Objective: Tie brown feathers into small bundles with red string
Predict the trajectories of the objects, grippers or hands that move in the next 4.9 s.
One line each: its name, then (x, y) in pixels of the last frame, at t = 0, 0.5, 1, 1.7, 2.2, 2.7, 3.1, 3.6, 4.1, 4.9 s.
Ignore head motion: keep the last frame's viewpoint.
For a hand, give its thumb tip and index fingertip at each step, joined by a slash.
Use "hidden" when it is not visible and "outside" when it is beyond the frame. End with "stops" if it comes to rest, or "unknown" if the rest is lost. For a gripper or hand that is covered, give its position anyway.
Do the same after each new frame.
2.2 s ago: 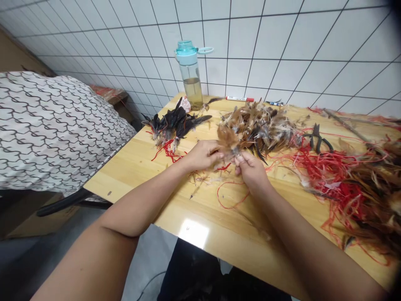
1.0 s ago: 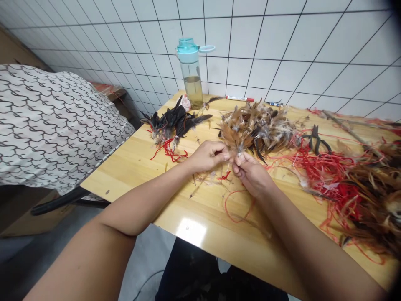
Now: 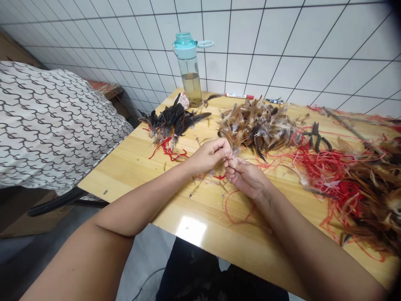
small bundle of brown feathers: (234, 142) (235, 141) (235, 141) (234, 141) (233, 142) (234, 142) (234, 141) (235, 140) (235, 142) (232, 155)
left hand: (235, 151)/(229, 157) (232, 156)/(233, 155) (231, 159)/(234, 157) (234, 154)/(231, 151) (232, 155)/(233, 154) (229, 156)/(231, 155) (231, 153)/(236, 153) (229, 152)/(232, 154) (232, 152)/(233, 154) (225, 150)/(227, 152)
right hand: (226, 163)/(230, 162) (228, 161)/(232, 162) (230, 161)/(235, 167) (229, 161)/(232, 164) (229, 159)/(232, 161) (227, 159)/(231, 161) (226, 158)/(230, 161) (227, 157)/(232, 162) (224, 158)/(230, 164) (238, 152)/(240, 153)

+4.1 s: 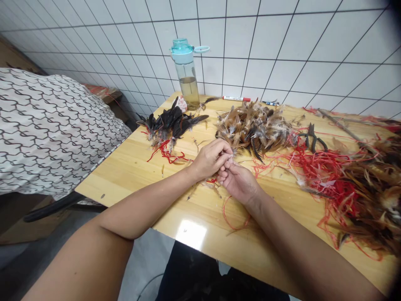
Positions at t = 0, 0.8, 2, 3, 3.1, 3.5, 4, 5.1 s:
small bundle of brown feathers: (232, 144) (229, 156) (227, 161) (229, 160) (229, 160) (227, 162) (227, 161) (230, 159)
left hand: (229, 153)/(230, 155) (222, 152)/(224, 154) (226, 158)/(228, 159) (227, 157)/(226, 159) (227, 157)/(227, 159) (226, 158)/(227, 160) (225, 157)/(228, 159) (220, 158)/(220, 160)
right hand: (222, 160)/(227, 165) (235, 153)/(237, 154) (230, 160)/(227, 160) (231, 160)/(231, 157) (229, 161)/(230, 158) (231, 161)/(232, 162) (235, 160)/(233, 162) (242, 162)/(239, 165)

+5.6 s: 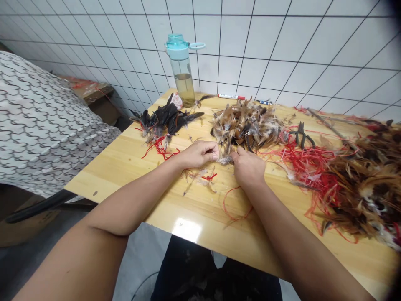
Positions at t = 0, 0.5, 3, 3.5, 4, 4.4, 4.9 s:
small bundle of brown feathers: (226, 156) (226, 157) outside outside hidden hidden hidden
left hand: (216, 157)/(214, 159) (217, 160)/(214, 161) outside (379, 198)/(382, 191) (261, 141)/(265, 139) (229, 143)/(229, 145) (230, 174)/(228, 175)
right hand: (236, 158)/(234, 160) (236, 158)/(233, 160) (234, 160)/(227, 155) (233, 160)/(226, 155) (235, 155)/(231, 151) (242, 146)/(240, 149) (247, 144)/(246, 147)

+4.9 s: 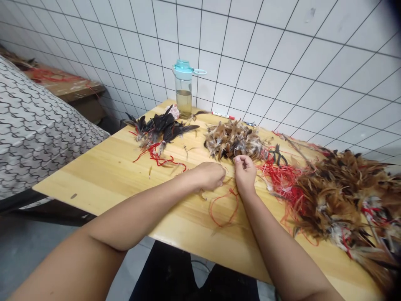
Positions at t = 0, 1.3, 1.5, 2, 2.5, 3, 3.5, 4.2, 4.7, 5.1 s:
thin bunch of brown feathers: (238, 153) (237, 149) (236, 149) (236, 149) (226, 153) (227, 153) (227, 152) (229, 152) (232, 150) (233, 150)
left hand: (220, 183)/(218, 184) (208, 145)/(209, 145) (211, 147)/(213, 143) (212, 145)/(213, 147) (219, 150)/(221, 151) (221, 150)/(223, 150) (227, 158)/(224, 159) (217, 150)/(219, 149) (216, 145)/(215, 147) (216, 145)/(216, 146)
right hand: (237, 157)/(235, 160) (237, 155)/(232, 159) (234, 156)/(231, 160) (234, 156)/(231, 160) (229, 159)/(225, 161) (227, 161)/(225, 164) (227, 162)/(223, 165) (230, 160)/(227, 162) (232, 157)/(228, 159) (233, 156)/(229, 159)

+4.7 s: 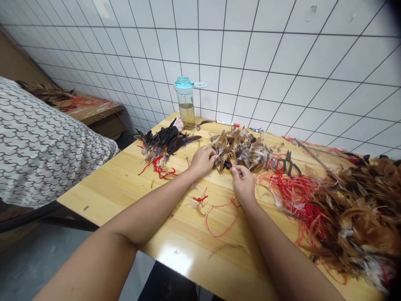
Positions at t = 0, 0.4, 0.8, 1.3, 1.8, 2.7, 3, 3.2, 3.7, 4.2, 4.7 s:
left hand: (217, 156)/(217, 157) (216, 156)/(216, 157) (227, 170)/(223, 170) (226, 171)/(224, 171) (210, 161)/(214, 160) (207, 159)/(215, 157) (201, 159)/(208, 158) (205, 162)/(209, 161) (203, 160)/(207, 161) (195, 164)/(200, 164) (223, 162)/(216, 163)

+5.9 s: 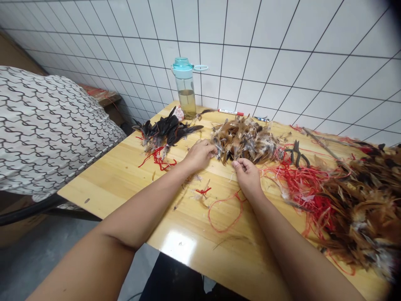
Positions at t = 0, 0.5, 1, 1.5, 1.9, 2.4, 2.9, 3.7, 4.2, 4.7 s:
left hand: (212, 155)/(217, 154) (218, 155)/(220, 157) (225, 158)/(224, 160) (226, 160)/(227, 163) (227, 163)/(227, 165) (226, 165)/(231, 163) (218, 152)/(220, 153) (209, 153)/(216, 154) (212, 157)/(211, 157) (214, 155)/(213, 150)
right hand: (234, 162)/(234, 167) (233, 162)/(233, 167) (231, 164)/(231, 168) (231, 164)/(230, 168) (231, 164)/(229, 168) (227, 168)/(227, 173) (233, 163)/(232, 168) stops

